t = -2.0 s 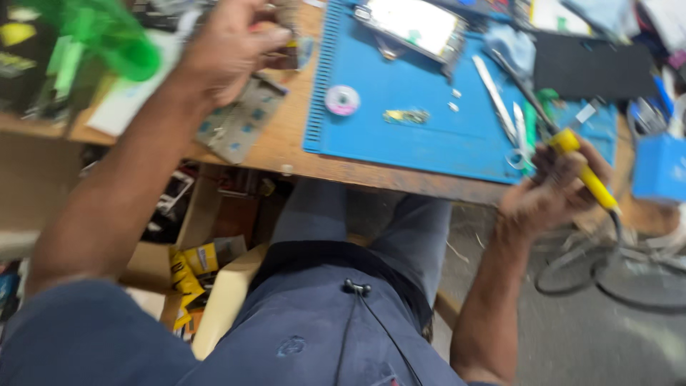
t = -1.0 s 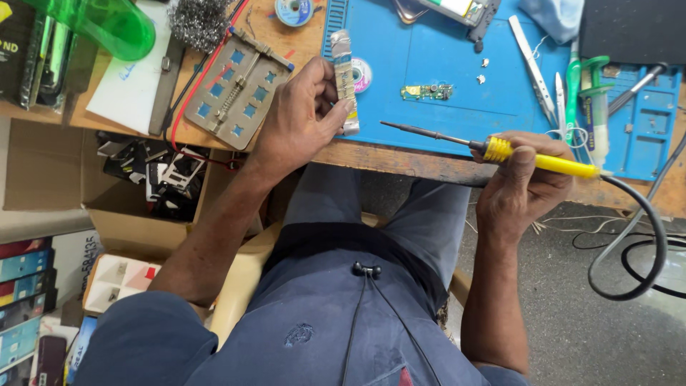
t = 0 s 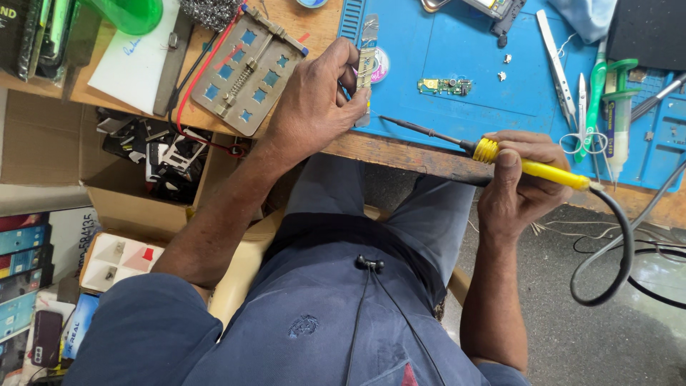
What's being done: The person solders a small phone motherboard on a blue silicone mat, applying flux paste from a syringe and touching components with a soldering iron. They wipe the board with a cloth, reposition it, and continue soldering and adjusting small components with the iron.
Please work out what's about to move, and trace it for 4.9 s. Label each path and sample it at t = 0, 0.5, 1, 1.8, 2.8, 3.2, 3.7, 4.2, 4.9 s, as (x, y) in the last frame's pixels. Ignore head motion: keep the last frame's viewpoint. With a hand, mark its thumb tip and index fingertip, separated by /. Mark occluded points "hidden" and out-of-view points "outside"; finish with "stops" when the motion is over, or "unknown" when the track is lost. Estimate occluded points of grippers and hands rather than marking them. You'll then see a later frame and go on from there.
yellow soldering iron: (482, 150) (483, 156) (476, 154) (600, 139) (578, 150) (585, 147) (527, 154) (522, 156) (517, 159)
tape-wrapped utility knife: (366, 69) (367, 68) (368, 68) hidden outside stops
left hand: (368, 91)/(355, 71) (369, 89)/(358, 70) (369, 89)/(358, 70) outside (427, 94)/(423, 83) (430, 84)/(431, 79) stops
right hand: (507, 150)/(509, 149) (506, 161)/(512, 154) (498, 157)/(501, 157) (638, 161)/(624, 149) (630, 158)/(610, 159) (641, 158)/(618, 156) (554, 166)/(556, 164) (546, 167)/(550, 164) (535, 174)/(544, 169)

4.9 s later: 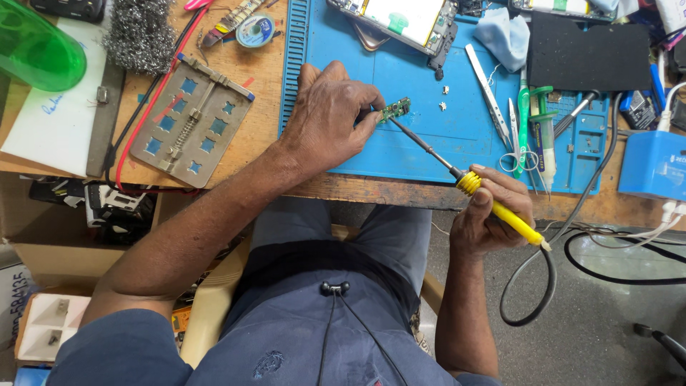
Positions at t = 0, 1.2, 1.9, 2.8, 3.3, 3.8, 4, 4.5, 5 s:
yellow soldering iron: (465, 180) (466, 180) (467, 180) (467, 181) (490, 182) (523, 171) (511, 171) (494, 174) (471, 164)
small green circuit board: (394, 110) (394, 111) (394, 111) (395, 112) (393, 107) (408, 60) (414, 69) (399, 94) (401, 96)
left hand: (377, 116)/(377, 109) (378, 116)/(378, 109) (379, 117)/(378, 109) (379, 118)/(378, 111) (371, 113)/(373, 108) (386, 64)/(397, 49) (389, 69)/(400, 58) (381, 87)/(387, 82) (381, 87)/(388, 86)
right hand: (483, 194)/(490, 187) (485, 192)/(491, 187) (484, 192)/(490, 188) (485, 192)/(490, 188) (520, 192)/(516, 190) (557, 189)/(548, 180) (541, 186)/(533, 179) (517, 189)/(519, 183) (489, 181)/(499, 173)

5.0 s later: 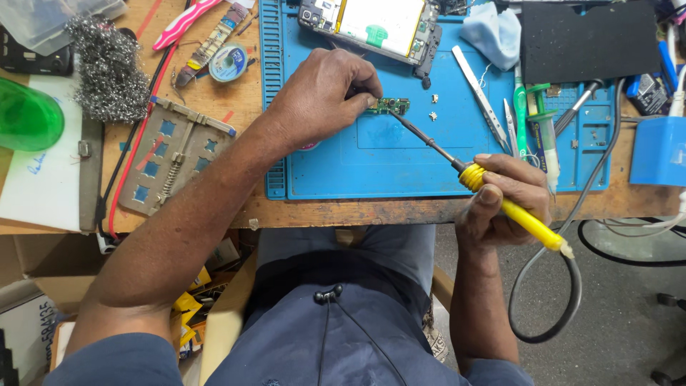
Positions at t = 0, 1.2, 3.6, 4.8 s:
small green circuit board: (389, 106) (390, 106) (384, 82) (366, 85)
left hand: (369, 98)/(376, 95) (372, 97)/(376, 95) (362, 81)/(373, 72) (349, 81)/(361, 67)
right hand: (489, 193)/(499, 180) (488, 184)/(496, 176) outside (474, 136)/(473, 124)

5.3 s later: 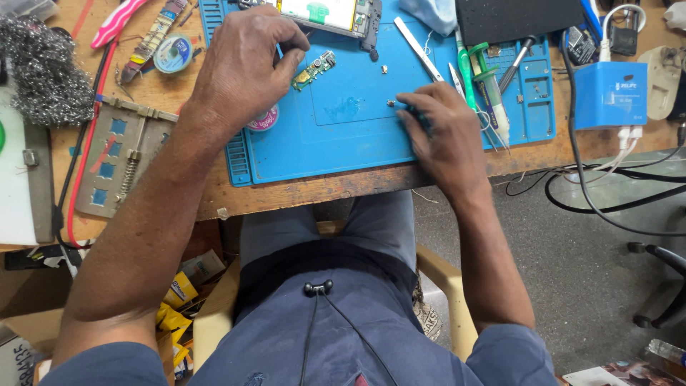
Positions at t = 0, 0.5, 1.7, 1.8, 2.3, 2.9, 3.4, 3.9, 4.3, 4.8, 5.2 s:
small green circuit board: (314, 70) (324, 70) (334, 38) (333, 39) (337, 45) (346, 56) stops
tiny silver connector: (391, 103) (395, 89) (394, 107) (394, 107) (381, 84) (363, 52) (356, 54) (355, 56) (353, 55) hidden hidden
left hand: (298, 50)/(301, 45) (310, 78)/(305, 67) (333, 67)/(332, 36) (331, 66)/(333, 34) (335, 66)/(332, 32) (343, 78)/(337, 41) (347, 78)/(337, 43) (348, 78)/(338, 44) (349, 80)/(342, 45) (349, 79)/(340, 33) (348, 78)/(340, 34)
right hand: (402, 115)/(402, 101) (404, 96)/(405, 92) (420, 105)/(419, 93) (417, 109)/(418, 97) (396, 103)/(401, 97) (372, 53)/(365, 62) (364, 57)/(360, 64) stops

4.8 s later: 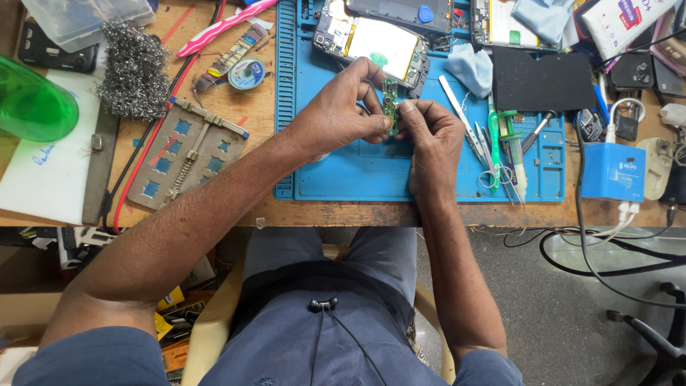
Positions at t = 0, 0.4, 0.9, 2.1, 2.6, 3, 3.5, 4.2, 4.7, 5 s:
small green circuit board: (390, 105) (391, 104) (393, 107) (397, 112) (393, 109) (396, 116) (401, 131) (396, 139) stops
left hand: (390, 122)/(387, 82) (389, 121)/(388, 83) (390, 126)/(392, 95) (393, 113)/(391, 112) (389, 111)/(385, 111) (386, 116)/(391, 91) (387, 132)/(385, 114) (388, 131)/(387, 122) stops
right hand: (405, 106)/(399, 110) (403, 105)/(398, 110) (401, 107)/(397, 109) (405, 109)/(401, 112) (408, 110)/(403, 108) (406, 131)/(409, 120) (416, 135)/(413, 127) (400, 136)/(401, 135) stops

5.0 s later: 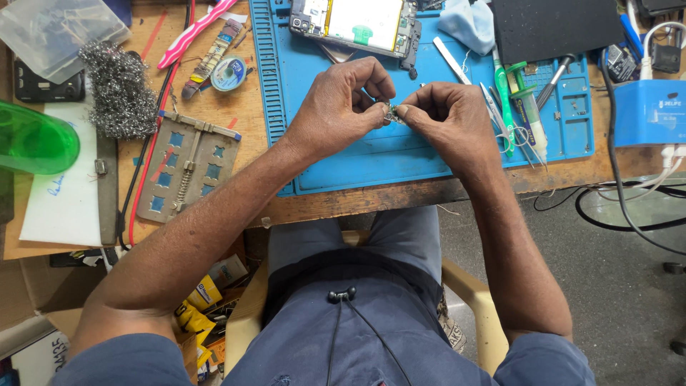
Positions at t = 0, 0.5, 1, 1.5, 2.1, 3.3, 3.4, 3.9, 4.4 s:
small green circuit board: (393, 114) (395, 114) (401, 117) (395, 148) (394, 139) stops
pink and white toothbrush: (197, 30) (197, 30) (197, 30) (197, 30) (197, 30) hidden hidden (218, 6) outside
left hand: (387, 109)/(387, 100) (383, 106)/(384, 96) (384, 106)/(382, 88) (373, 142)/(372, 128) (372, 148)/(371, 130) (272, 28)/outside (245, 57)/(232, 27) (190, 44)/(174, 17) outside
right hand: (399, 112)/(404, 112) (403, 112)/(406, 103) (414, 129)/(419, 110) (416, 157)/(415, 139) (413, 147)/(410, 127) (499, 134)/(498, 123) (492, 138)/(494, 125) (465, 131)/(465, 119) (469, 129)/(471, 114)

